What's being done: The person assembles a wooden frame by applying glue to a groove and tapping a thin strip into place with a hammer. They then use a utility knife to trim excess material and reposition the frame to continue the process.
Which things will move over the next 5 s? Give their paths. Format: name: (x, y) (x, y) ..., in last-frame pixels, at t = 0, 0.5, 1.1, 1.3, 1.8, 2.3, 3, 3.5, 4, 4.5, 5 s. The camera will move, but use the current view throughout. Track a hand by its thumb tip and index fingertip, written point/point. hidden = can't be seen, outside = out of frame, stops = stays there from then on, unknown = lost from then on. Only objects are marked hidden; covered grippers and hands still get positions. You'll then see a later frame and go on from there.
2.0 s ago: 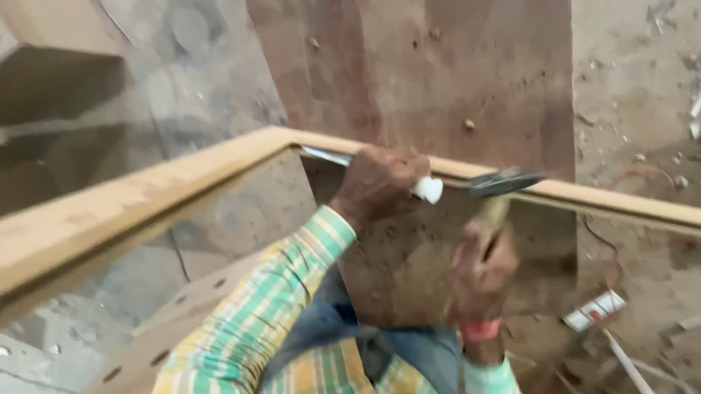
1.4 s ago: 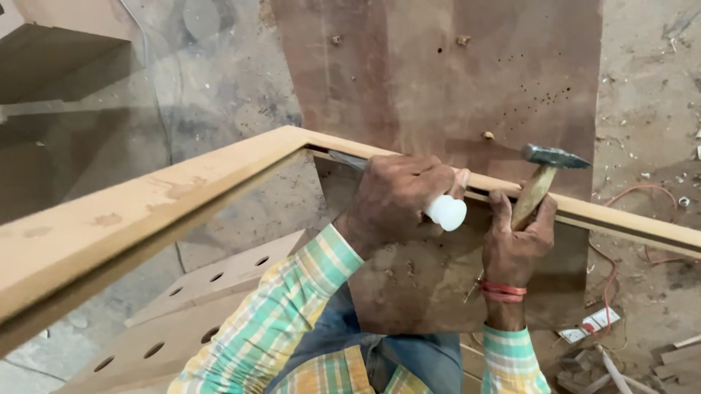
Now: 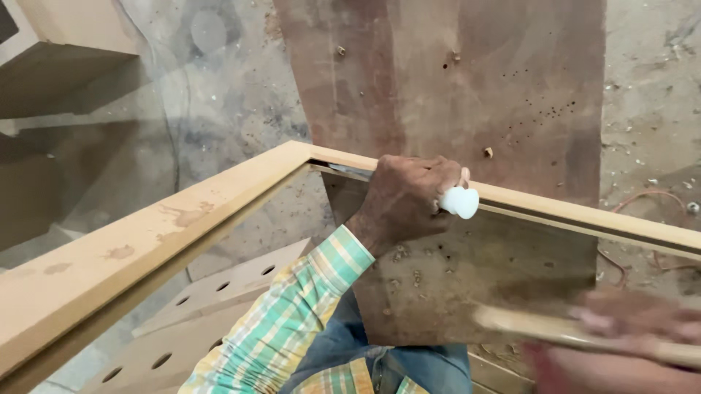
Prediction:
hammer with wooden handle: (602, 338) (517, 281) (527, 232) (583, 296) (521, 189) (520, 186) (521, 188) (524, 189) (526, 188) (510, 343) (453, 237)
chisel with white-capped handle: (407, 188) (404, 185) (389, 186) (385, 186) (371, 194) (375, 197) (411, 249) (388, 209) (380, 212) (373, 201) (375, 199)
grooved L-shaped wooden frame: (298, 151) (298, 151) (298, 151) (298, 151) (294, 156) (294, 158) (292, 160) (280, 159) stops
left hand: (459, 195)/(460, 181) (458, 195)/(453, 182) (437, 197)/(433, 183) (440, 188)/(428, 183) (412, 210)/(412, 205) (414, 215)/(417, 205) (484, 269)/(442, 263) (457, 226)/(422, 222) (439, 235)/(424, 231) (423, 225)/(421, 214) (427, 227)/(421, 218)
right hand: (632, 297)/(607, 276) (497, 259)/(482, 254) (506, 247)/(489, 252) (542, 275)/(524, 267) (483, 207)/(513, 205) (481, 196)/(504, 198) (484, 197)/(505, 195) (486, 199)/(504, 196) (487, 208)/(506, 204) (558, 270)/(548, 263) (461, 270)/(458, 264)

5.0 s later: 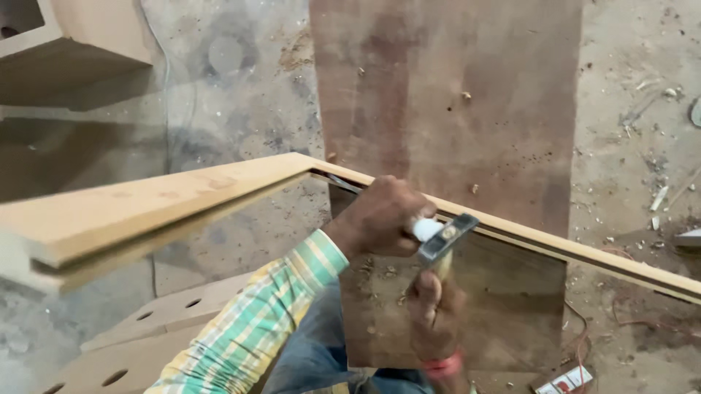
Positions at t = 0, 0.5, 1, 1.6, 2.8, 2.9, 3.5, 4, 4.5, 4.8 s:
hammer with wooden handle: (444, 254) (439, 252) (444, 240) (519, 216) (579, 237) (580, 236) (580, 237) (577, 347) (606, 346) (635, 376)
chisel with white-capped handle: (383, 207) (382, 203) (376, 198) (404, 218) (457, 218) (454, 212) (453, 199) (448, 195) (452, 197) (446, 200)
grooved L-shaped wooden frame: (300, 162) (300, 162) (300, 162) (299, 157) (344, 150) stops
left hand: (427, 237)/(423, 228) (423, 231)/(427, 221) (420, 215)/(412, 204) (430, 226)/(424, 222) (521, 243)/(513, 225) (514, 235)/(506, 219) (523, 208)/(500, 208) (500, 216)/(500, 204) (498, 218)/(497, 209) (494, 226)/(493, 207)
right hand: (450, 284)/(446, 281) (435, 275)/(429, 271) (434, 262)/(428, 256) (480, 225)/(505, 226) (539, 245)/(562, 236) (539, 244)/(562, 237) (533, 245)/(571, 246) (658, 300)/(651, 277) (588, 306)/(589, 279) outside

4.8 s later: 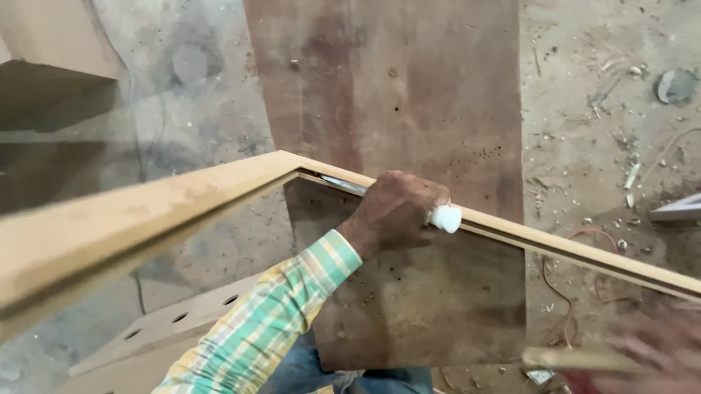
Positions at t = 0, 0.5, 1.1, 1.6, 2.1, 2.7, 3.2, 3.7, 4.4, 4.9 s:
hammer with wooden handle: (592, 361) (596, 358) (428, 238) (431, 227) (486, 206) (478, 217) (484, 201) (487, 200) (489, 199) (601, 301)
chisel with white-capped handle: (394, 201) (386, 197) (372, 194) (357, 193) (353, 193) (387, 234) (382, 237) (374, 227) (389, 214) (388, 214)
grooved L-shaped wooden frame: (286, 161) (286, 161) (286, 161) (286, 161) (281, 161) (266, 172) stops
left hand: (443, 224)/(440, 205) (429, 220)/(431, 204) (429, 225)/(415, 202) (402, 212)/(400, 199) (379, 214)/(377, 207) (443, 268)/(447, 244) (439, 259)/(421, 256) (432, 252)/(422, 242) (436, 242)/(443, 227) (428, 240)/(430, 227)
right hand: (663, 321)/(658, 296) (635, 324)/(617, 304) (432, 270)/(424, 266) (421, 249)/(422, 256) (450, 216)/(475, 220) (453, 233)/(469, 220) (450, 213)/(466, 214) (452, 212)/(468, 213) (458, 220)/(472, 211) (548, 292)/(552, 284)

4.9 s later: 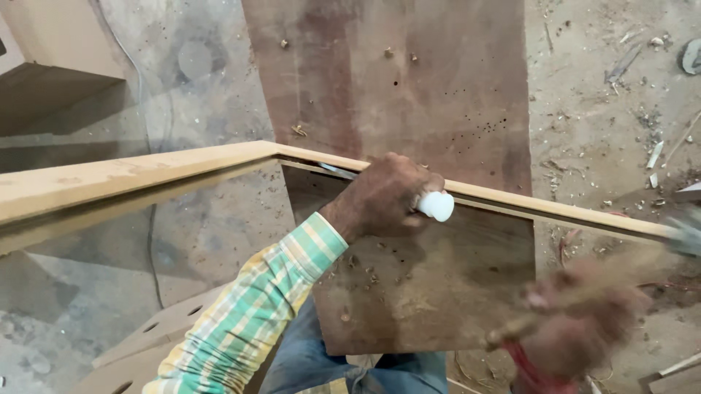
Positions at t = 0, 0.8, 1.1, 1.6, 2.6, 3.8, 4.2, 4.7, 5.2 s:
hammer with wooden handle: (619, 274) (453, 224) (584, 370) (594, 373) (553, 361) (498, 232) (540, 195) (522, 190) (522, 190)
chisel with white-capped handle: (389, 189) (379, 186) (379, 187) (369, 186) (357, 180) (341, 178) (333, 175) (368, 224) (389, 191)
grooved L-shaped wooden frame: (266, 149) (266, 149) (266, 149) (266, 149) (266, 149) (266, 149) (249, 141) (246, 140) (239, 133)
left hand: (431, 215)/(433, 202) (427, 202)/(422, 194) (421, 208)/(422, 197) (409, 205)/(409, 194) (394, 202)/(398, 188) (386, 195)/(376, 185) (383, 168)/(369, 177) (430, 246)/(412, 235) (439, 212)/(432, 195)
right hand: (561, 266)/(565, 259) (465, 302)/(467, 282) (605, 349)/(612, 313) (629, 347)/(632, 315) (562, 321)/(550, 300) (464, 276)/(463, 256) (484, 196)/(515, 197) (482, 193)/(501, 194) (485, 198)/(502, 200)

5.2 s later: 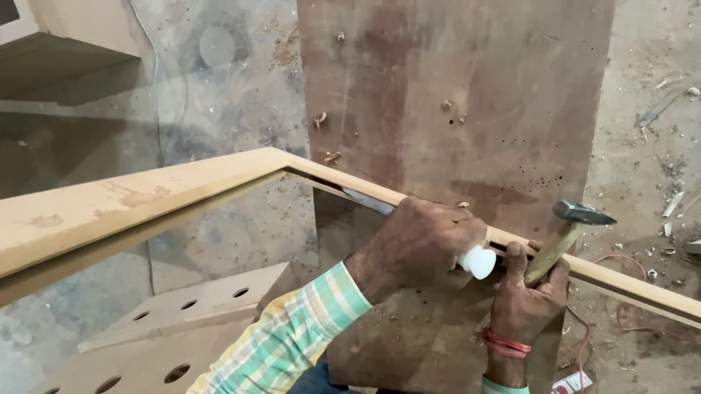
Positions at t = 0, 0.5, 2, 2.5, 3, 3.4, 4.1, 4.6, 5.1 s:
hammer with wooden handle: (559, 243) (627, 380) (493, 292) (437, 256) (432, 248) (432, 263) (512, 225) (596, 247) (644, 276)
chisel with white-capped handle: (422, 230) (417, 230) (394, 214) (379, 207) (373, 210) (372, 210) (370, 213) (458, 248) (448, 223)
grooved L-shaped wooden frame: (275, 158) (281, 158) (281, 158) (281, 158) (281, 158) (281, 158) (263, 161) (325, 168) (352, 169)
left hand: (474, 262)/(469, 243) (468, 258)/(464, 242) (444, 235)/(441, 221) (435, 230)/(428, 220) (420, 231)/(419, 218) (417, 225)/(414, 214) (420, 235)/(415, 222) (510, 291)/(506, 266) (503, 257)/(507, 235)
right hand: (518, 246)/(533, 248) (598, 316)/(608, 297) (484, 291)/(476, 284) (445, 283)/(438, 280) (423, 285)/(417, 285) (433, 272)/(424, 267) (488, 246)/(512, 229) (570, 272)/(584, 256) (646, 301)/(616, 291)

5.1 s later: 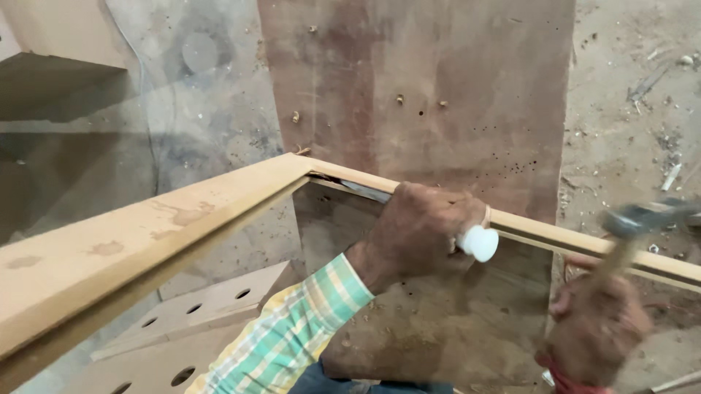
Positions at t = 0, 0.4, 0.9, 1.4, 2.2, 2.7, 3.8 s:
hammer with wooden handle: (620, 255) (552, 379) (561, 384) (579, 370) (616, 380) (596, 385) (429, 231)
chisel with white-capped handle: (422, 214) (417, 213) (413, 211) (404, 208) (385, 201) (374, 199) (347, 189)
left hand: (476, 244)/(478, 223) (466, 241)/(469, 220) (467, 234)/(467, 217) (453, 228)/(455, 213) (440, 224)/(433, 207) (423, 217)/(421, 204) (397, 209)/(399, 194)
right hand: (621, 279)/(595, 271) (700, 335)/(630, 315) (654, 329)/(588, 309) (552, 314)/(525, 299) (647, 347)/(604, 331) (617, 357)/(585, 334) (412, 257)/(408, 271)

